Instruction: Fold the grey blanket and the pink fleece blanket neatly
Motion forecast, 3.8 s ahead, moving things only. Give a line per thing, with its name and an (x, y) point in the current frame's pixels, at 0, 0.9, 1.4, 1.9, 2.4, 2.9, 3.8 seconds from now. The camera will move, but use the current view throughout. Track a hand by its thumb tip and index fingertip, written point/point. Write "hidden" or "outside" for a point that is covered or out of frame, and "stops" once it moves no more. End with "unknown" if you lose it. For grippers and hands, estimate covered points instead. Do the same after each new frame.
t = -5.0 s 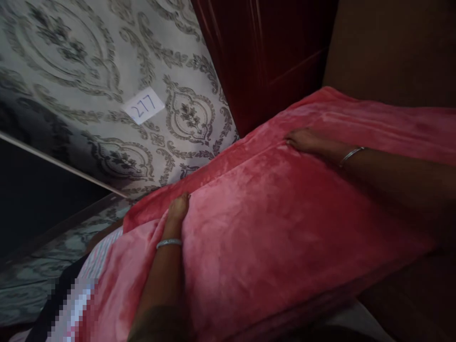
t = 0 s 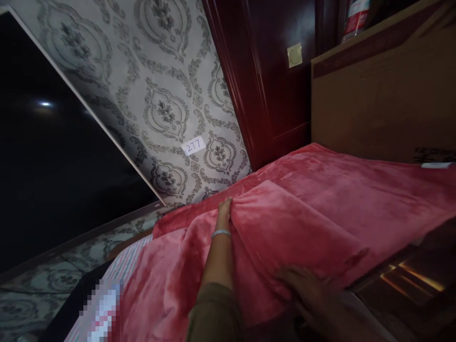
pink fleece blanket: (239, 247) (241, 249) (250, 255) stops
right hand: (293, 293)/(271, 274) (279, 298)/(264, 284) (363, 259)/(360, 251) (341, 248)/(351, 243) (339, 245)/(344, 228) (360, 246)/(350, 233) (359, 255)/(347, 236)

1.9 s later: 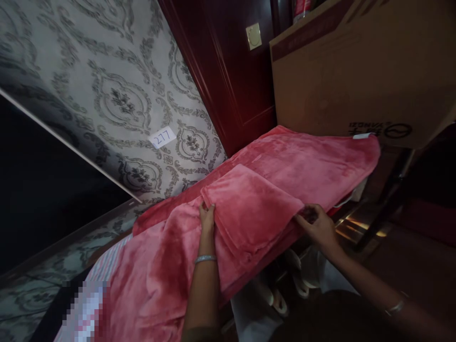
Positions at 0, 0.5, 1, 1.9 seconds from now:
left hand: (214, 202)/(205, 199) (213, 203)/(205, 200) (214, 203)/(206, 199) (237, 241)/(218, 215)
right hand: (294, 213)/(302, 208) (293, 211)/(297, 197) (308, 210)/(302, 201) (307, 216)/(300, 204)

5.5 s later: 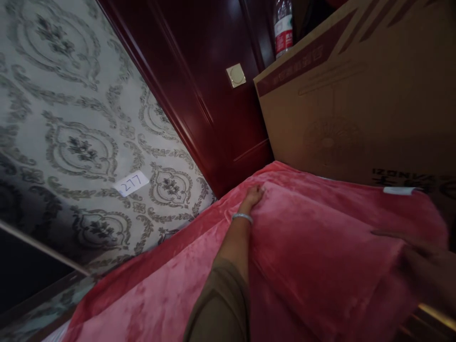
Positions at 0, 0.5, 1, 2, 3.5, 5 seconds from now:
pink fleece blanket: (274, 256) (247, 282) (251, 300) (246, 308) (232, 310) (241, 273)
left hand: (263, 190)/(260, 185) (225, 209)/(227, 210) (234, 214)/(230, 211) (254, 226)/(250, 214) (233, 303)/(226, 274) (229, 302)/(226, 273)

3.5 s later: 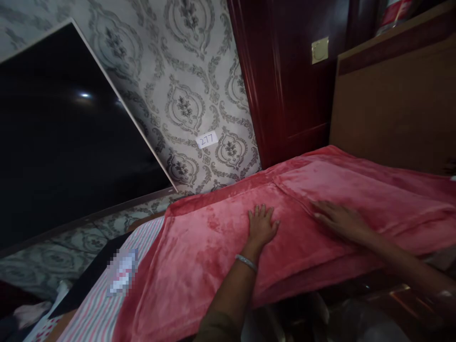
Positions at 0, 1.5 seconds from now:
pink fleece blanket: (274, 228) (281, 214)
right hand: (315, 214)/(309, 204) (286, 179)/(285, 174)

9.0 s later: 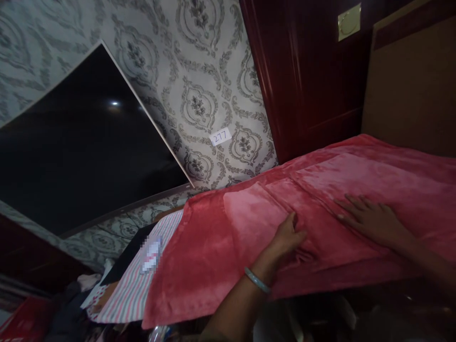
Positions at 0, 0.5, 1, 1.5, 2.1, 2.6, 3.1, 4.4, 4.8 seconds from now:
pink fleece blanket: (313, 209) (311, 217) (311, 222) (310, 221) (308, 219) (308, 218) (309, 216) (307, 215) (299, 214)
left hand: (308, 234)/(300, 211) (283, 256)/(291, 246) (269, 277)/(264, 257) (259, 277)/(261, 250) (240, 286)/(239, 260) (244, 282)/(241, 264) (228, 242)/(225, 238) (232, 230)/(227, 227) (232, 232)/(227, 229)
right hand: (339, 216)/(336, 205) (316, 224)/(312, 217) (313, 227)/(319, 231) (298, 217)/(311, 219) (304, 245)/(321, 249) (309, 240)/(319, 246) (302, 234)/(304, 235) unknown

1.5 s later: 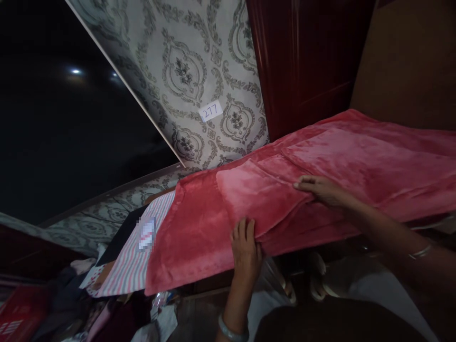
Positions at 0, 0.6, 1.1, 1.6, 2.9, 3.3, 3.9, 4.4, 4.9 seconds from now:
pink fleece blanket: (299, 190) (297, 189) (297, 188) (298, 187) (295, 187) (288, 187) (288, 186) (293, 186) (297, 185)
left hand: (251, 243)/(253, 220) (234, 252)/(232, 231) (238, 248)/(235, 234) (222, 216)/(219, 214) (226, 205)/(220, 204) stops
right hand: (289, 186)/(300, 188) (293, 211)/(306, 214) (297, 207)/(305, 212) (290, 202)/(291, 205) unknown

